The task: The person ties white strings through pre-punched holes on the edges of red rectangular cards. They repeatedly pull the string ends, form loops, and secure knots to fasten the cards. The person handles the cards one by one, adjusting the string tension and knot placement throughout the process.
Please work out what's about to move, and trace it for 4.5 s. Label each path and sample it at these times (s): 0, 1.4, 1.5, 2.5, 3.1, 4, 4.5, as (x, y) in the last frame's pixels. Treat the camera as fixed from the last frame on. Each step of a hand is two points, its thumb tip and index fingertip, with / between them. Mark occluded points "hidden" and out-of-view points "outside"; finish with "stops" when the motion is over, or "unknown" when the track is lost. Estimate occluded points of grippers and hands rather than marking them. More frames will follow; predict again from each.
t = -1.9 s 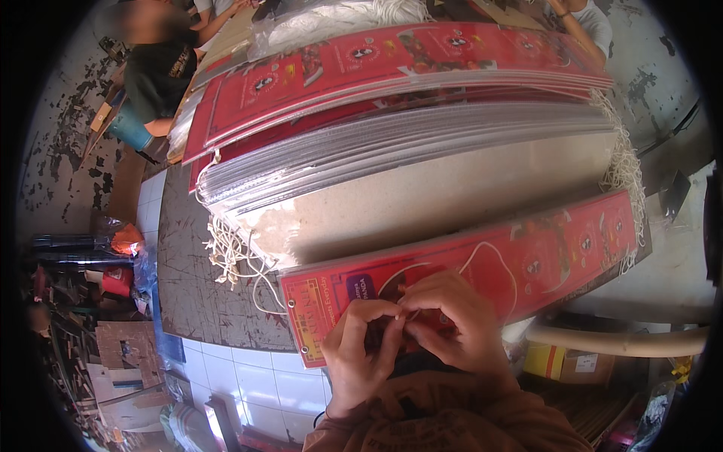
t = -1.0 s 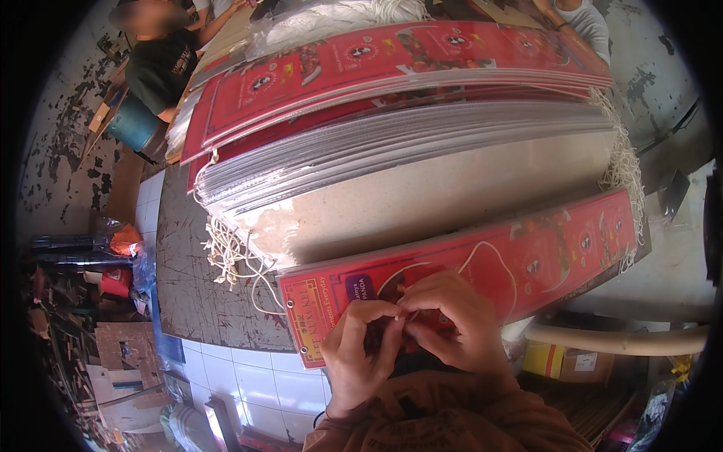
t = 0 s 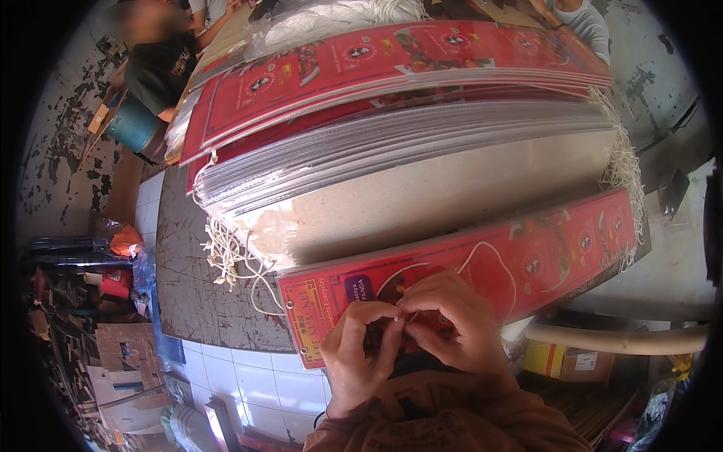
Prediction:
red rectangular card: (474, 272) (474, 272) (474, 272) (475, 274) (468, 285) (480, 308) (478, 310)
white string: (472, 252) (470, 250) (475, 248) (482, 259) (484, 287) (454, 355) (452, 350)
left hand: (397, 317)/(387, 310) (384, 344)/(377, 340) (340, 359)/(325, 351) (321, 347)/(295, 348) (305, 364)/(299, 357) (321, 377)/(329, 364) (326, 384)/(333, 364)
right hand: (409, 327)/(409, 306) (408, 325)/(405, 309) (409, 325)/(407, 313) (419, 318)/(433, 293) (410, 328)/(394, 308) (357, 395)/(342, 375) (349, 399)/(333, 379)

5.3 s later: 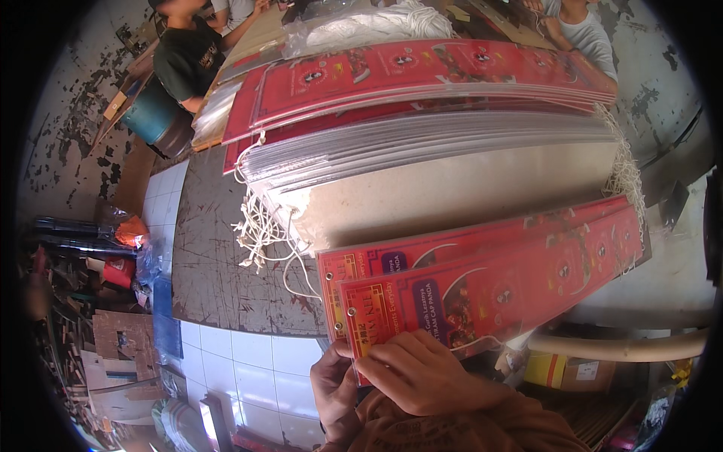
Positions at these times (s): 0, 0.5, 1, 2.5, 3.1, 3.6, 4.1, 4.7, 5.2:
red rectangular card: (497, 294) (498, 292) (498, 293) (491, 292) (484, 304) (485, 301) (497, 290) (501, 270) (502, 272)
white string: (472, 342) (466, 347) (467, 350) (355, 370) (343, 390) (349, 391) (369, 381) (381, 357) (380, 355)
left hand: (355, 367)/(361, 354) (357, 366)/(361, 351) (353, 370)/(353, 360) (231, 373)/(241, 374) (222, 383)/(232, 375) (228, 385)/(229, 375) (271, 350)/(283, 325) (328, 305)/(309, 278) (325, 304)/(312, 282)
right hand: (377, 384)/(364, 359) (377, 383)/(366, 358) (384, 391)/(362, 359) (402, 371)/(393, 356) (402, 387)/(395, 374) (406, 388)/(402, 370) (424, 379)/(418, 363) (428, 348)/(418, 334) (425, 345)/(417, 331)

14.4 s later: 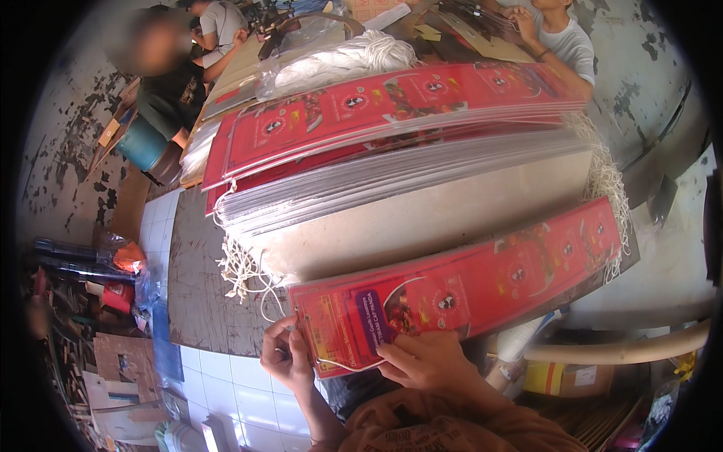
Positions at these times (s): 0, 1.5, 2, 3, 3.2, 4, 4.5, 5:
left hand: (291, 329)/(287, 318) (286, 339)/(287, 327) (285, 341)/(287, 328) stops

